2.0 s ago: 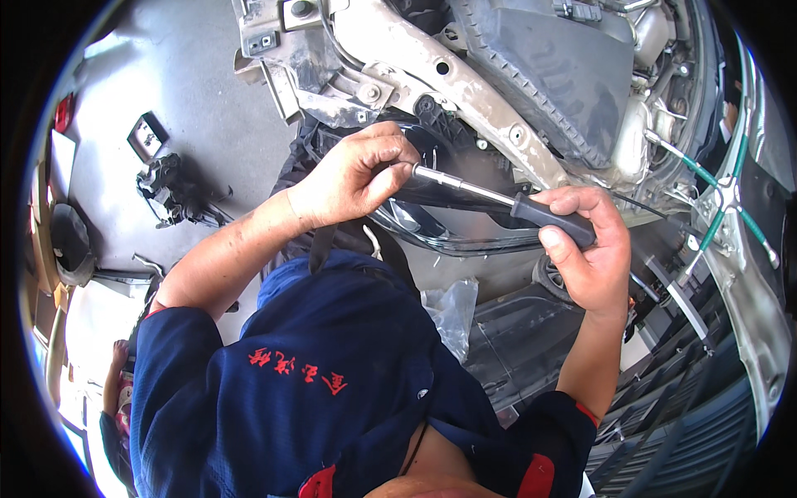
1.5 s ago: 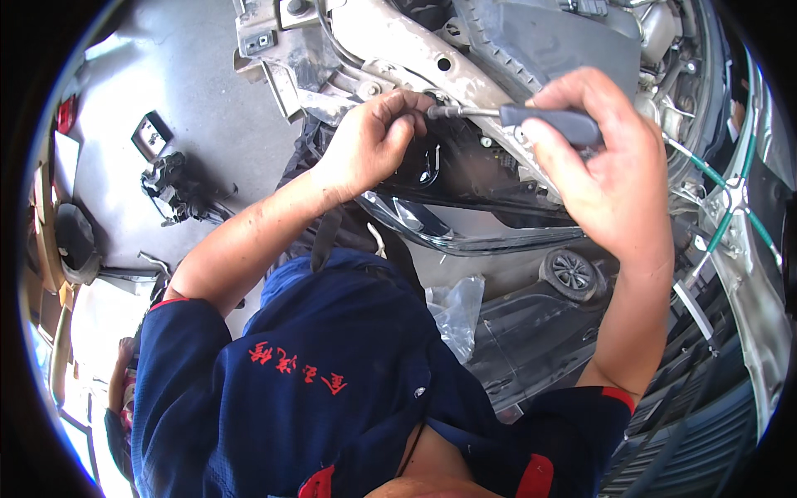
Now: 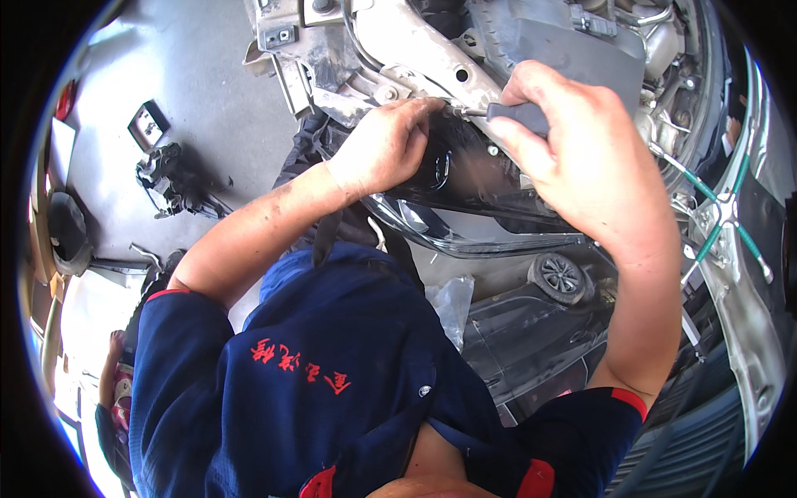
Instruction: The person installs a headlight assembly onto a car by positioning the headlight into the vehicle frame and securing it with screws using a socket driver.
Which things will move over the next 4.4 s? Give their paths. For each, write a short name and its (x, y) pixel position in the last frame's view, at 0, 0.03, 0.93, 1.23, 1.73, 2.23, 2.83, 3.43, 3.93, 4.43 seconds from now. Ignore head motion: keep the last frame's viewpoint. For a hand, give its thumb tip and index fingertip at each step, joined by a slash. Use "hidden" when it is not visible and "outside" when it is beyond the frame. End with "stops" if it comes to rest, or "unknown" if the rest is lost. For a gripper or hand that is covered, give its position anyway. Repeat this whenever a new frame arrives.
socket driver with dark handle: (494, 113) (493, 115) (502, 138) (518, 140) (506, 126) (504, 130) (515, 143) (503, 152) (491, 160) (482, 135)
left hand: (415, 129)/(443, 103) (416, 128)/(445, 101) (418, 124)/(448, 98) (414, 123)/(441, 97) (411, 121)/(439, 96) (406, 120)/(436, 94) (408, 106)/(436, 81) (414, 117)/(448, 97) (412, 102)/(439, 84) (419, 99)/(449, 80)
right hand: (518, 117)/(528, 100) (515, 119)/(526, 104) (514, 125)/(522, 109) (505, 113)/(529, 98) (512, 110)/(523, 97) (543, 125)/(536, 103) (505, 133)/(507, 107) (526, 117)/(537, 74) (510, 152)/(531, 91) (509, 106)/(536, 54)

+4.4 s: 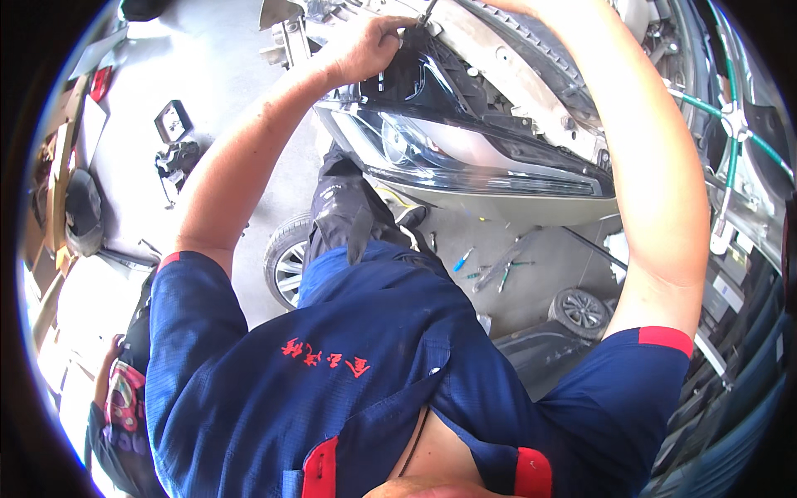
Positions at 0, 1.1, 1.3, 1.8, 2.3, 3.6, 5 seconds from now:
socket driver with dark handle: (431, 7) outside outside (432, 11) (420, 22) (423, 25) (466, 21)
left hand: (394, 36)/(420, 20) outside outside outside outside outside outside
right hand: outside outside outside (435, 86)/(475, 82) (425, 68)/(472, 78) (439, 72)/(480, 77) (448, 82)/(477, 91)

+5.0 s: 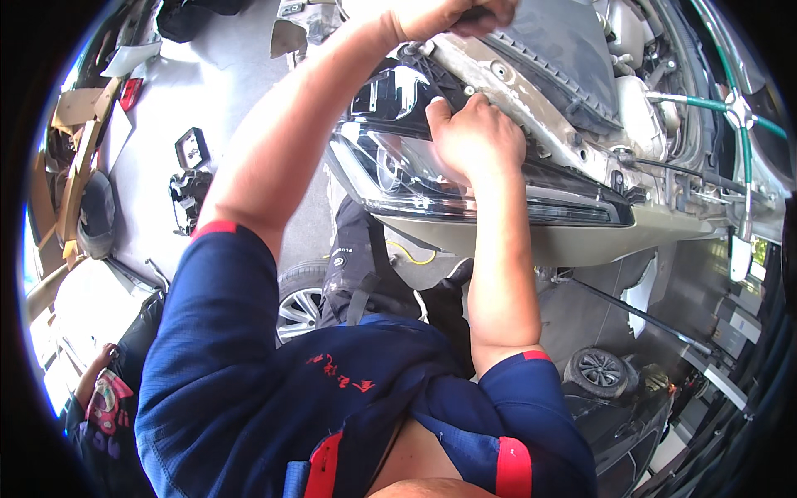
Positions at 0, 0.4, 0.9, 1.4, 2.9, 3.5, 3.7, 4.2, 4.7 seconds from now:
socket driver with dark handle: (455, 25) (440, 30) (423, 37) hidden (427, 22) (431, 21) (432, 20) (428, 25) hidden
left hand: outside outside outside outside outside outside outside/(479, 1) outside outside
right hand: (446, 102)/(480, 117) (450, 106)/(481, 119) (454, 108)/(483, 120) (446, 112)/(477, 121) (454, 118)/(483, 120) (457, 124)/(484, 125) (454, 118)/(481, 119) (459, 123)/(486, 123) (458, 126)/(485, 124)

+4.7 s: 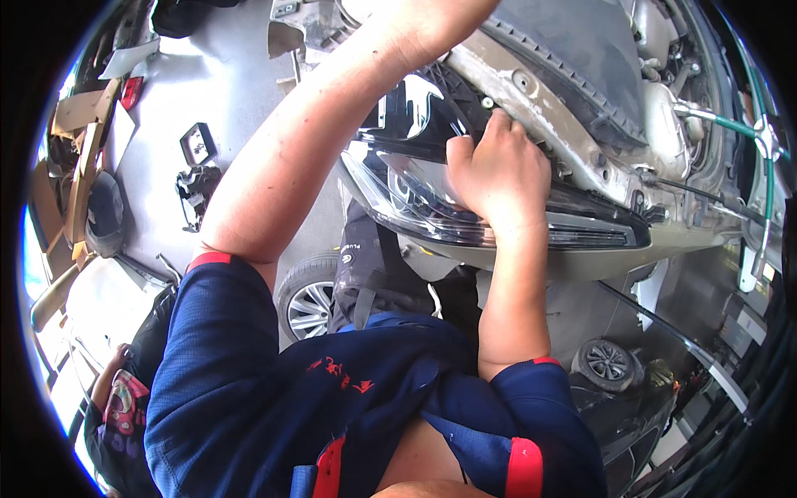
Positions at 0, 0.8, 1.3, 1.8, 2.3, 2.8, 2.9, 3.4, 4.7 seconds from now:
right hand: (471, 139)/(501, 135) (471, 147)/(503, 131) (424, 99)/(466, 109) (432, 92)/(490, 101) (443, 100)/(497, 115) (449, 111)/(499, 125) (445, 111)/(495, 125) (448, 116)/(491, 124) (453, 123)/(492, 126)

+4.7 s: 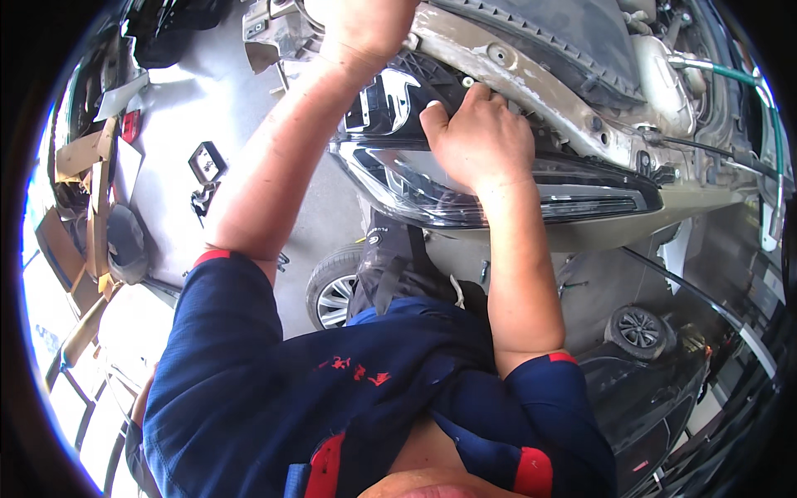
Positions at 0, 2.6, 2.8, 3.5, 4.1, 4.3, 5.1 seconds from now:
socket driver with dark handle: hidden (399, 23) (398, 6) (426, 2) (359, 22) (318, 133) (295, 254)
left hand: outside outside outside outside outside (268, 4)/(254, 60) (254, 235)/(258, 253)
right hand: (442, 106)/(484, 104) (443, 112)/(480, 107) (443, 114)/(479, 110) (443, 117)/(479, 109) (437, 140)/(478, 122) (407, 186)/(440, 166) (282, 255)/(287, 239)

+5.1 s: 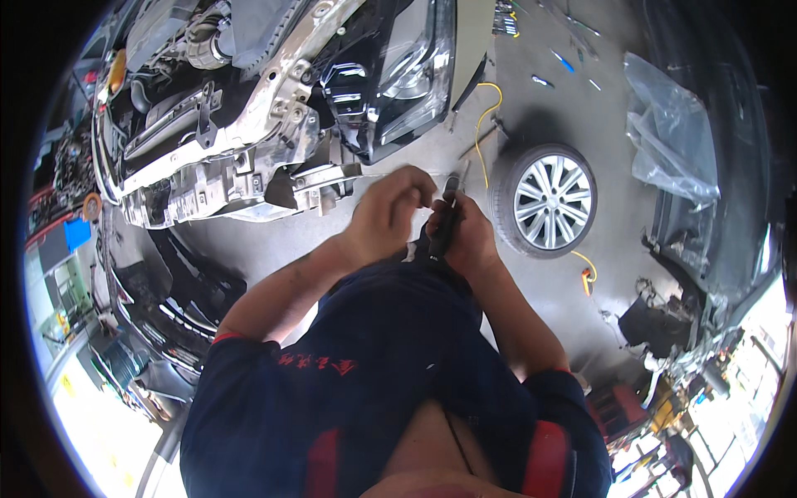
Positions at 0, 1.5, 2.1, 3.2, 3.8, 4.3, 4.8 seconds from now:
socket driver with dark handle: (452, 193) (328, 243) (311, 212) (341, 166) (343, 166) (341, 163) (338, 158)
left hand: (411, 195)/(428, 197) (323, 192)/(333, 193) (310, 153)/(322, 159) (328, 118)/(332, 124) (330, 120)/(332, 121) (327, 117)/(333, 118) (334, 122)/(341, 128)
right hand: (449, 203)/(438, 198) (327, 260)/(337, 246) (310, 236)/(320, 226) (342, 182)/(348, 171) (344, 183)/(351, 171) (342, 180)/(347, 170) (346, 169)/(340, 169)

